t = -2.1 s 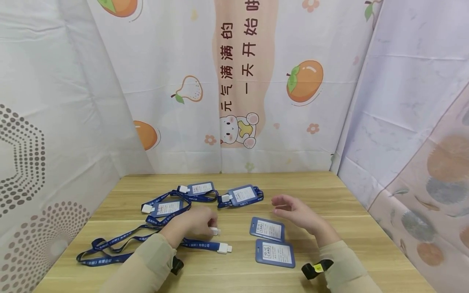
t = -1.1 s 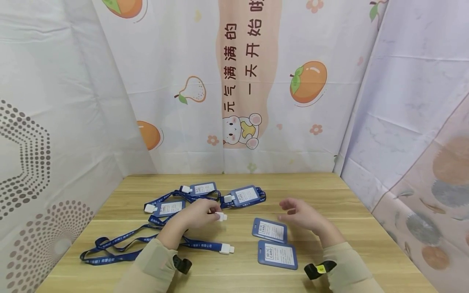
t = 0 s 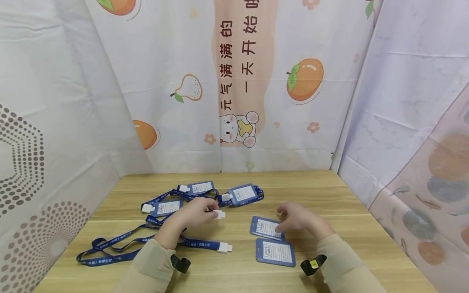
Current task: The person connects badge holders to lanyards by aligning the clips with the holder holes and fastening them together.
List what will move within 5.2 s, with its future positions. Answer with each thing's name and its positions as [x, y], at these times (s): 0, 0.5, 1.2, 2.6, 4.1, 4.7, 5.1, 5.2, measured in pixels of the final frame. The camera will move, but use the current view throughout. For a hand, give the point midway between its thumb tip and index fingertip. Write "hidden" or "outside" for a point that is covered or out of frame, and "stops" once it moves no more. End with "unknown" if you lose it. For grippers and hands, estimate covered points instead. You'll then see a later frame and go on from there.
blue badge holder: [267, 228] [267, 228] [267, 228] [268, 225] [277, 198] [280, 198] stops
blue lanyard with white clip: [218, 214] [218, 213] [219, 213] [218, 210] [220, 192] stops
left hand: [222, 216] [221, 214] [222, 214] [221, 212] [224, 194] stops
right hand: [281, 223] [282, 222] [281, 230] [281, 227] [292, 198] stops

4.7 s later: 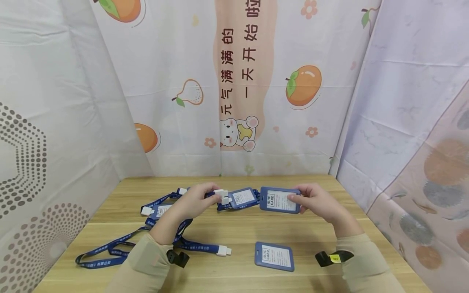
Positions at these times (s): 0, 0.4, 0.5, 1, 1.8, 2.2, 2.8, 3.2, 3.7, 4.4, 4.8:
blue badge holder: [279, 200] [280, 199] [280, 199] [277, 200] [271, 202] [266, 202] [265, 203] [263, 204] stops
blue lanyard with white clip: [221, 194] [221, 194] [222, 194] [223, 196] [228, 197] [229, 198] [233, 200] [233, 200] stops
left hand: [225, 197] [226, 197] [226, 199] [228, 199] [233, 200] [235, 201] [239, 203] [240, 203] stops
right hand: [293, 200] [293, 199] [293, 200] [291, 200] [284, 201] [279, 202] [278, 203] [276, 202] stops

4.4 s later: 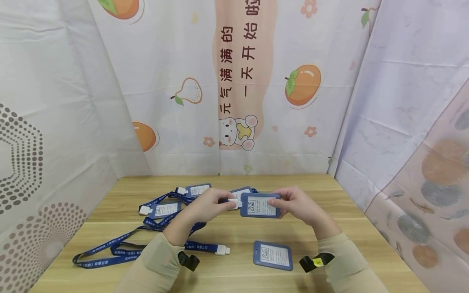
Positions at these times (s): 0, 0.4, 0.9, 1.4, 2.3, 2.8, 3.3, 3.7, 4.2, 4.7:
blue badge holder: [260, 205] [260, 204] [259, 204] [259, 204] [256, 204] [257, 202] [257, 201] [257, 201] [231, 213] [237, 217]

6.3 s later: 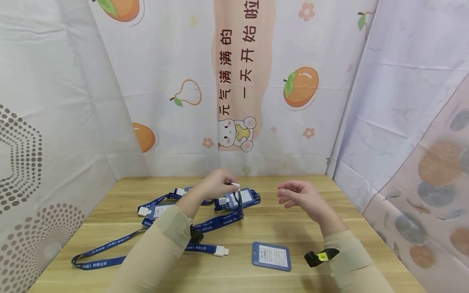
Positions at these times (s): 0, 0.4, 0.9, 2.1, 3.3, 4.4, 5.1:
blue badge holder: [240, 203] [230, 210] [216, 210] [213, 217] stops
blue lanyard with white clip: [234, 186] [223, 196] [202, 204] [189, 220] stops
left hand: [243, 190] [229, 201] [210, 209] [194, 218] [222, 203] [235, 217] [230, 239]
right hand: [284, 192] [275, 198] [255, 209] [240, 222] [258, 206] [271, 209] [267, 214]

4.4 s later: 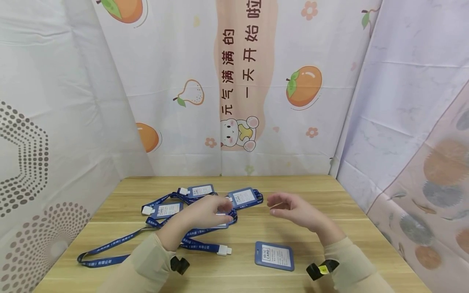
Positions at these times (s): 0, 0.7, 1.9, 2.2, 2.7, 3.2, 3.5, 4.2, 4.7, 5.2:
blue lanyard with white clip: [223, 249] [223, 249] [223, 249] [224, 249] [224, 249] [226, 229] [224, 223] [220, 219] [221, 211] [222, 199]
left hand: [238, 217] [233, 238] [226, 253] [225, 254] [225, 253] [232, 237] [229, 230] [228, 226] [227, 215] [228, 202]
right hand: [273, 208] [269, 214] [266, 214] [266, 214] [266, 215] [266, 215] [264, 219] [259, 225] [261, 218] [265, 209]

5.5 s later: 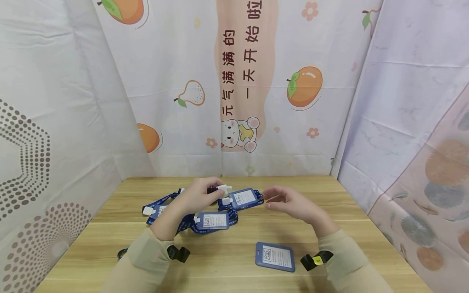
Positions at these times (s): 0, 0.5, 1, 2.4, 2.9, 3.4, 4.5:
blue badge holder: [275, 256] [275, 256] [275, 256] [275, 256] [274, 255] [274, 253] [272, 234]
blue lanyard with white clip: [223, 189] [225, 183] [227, 189] [228, 195] [228, 195] stops
left hand: [229, 192] [231, 188] [234, 191] [236, 196] [235, 196] [235, 198] [234, 201]
right hand: [269, 201] [274, 194] [277, 200] [288, 255] [287, 257] [288, 256] [285, 235]

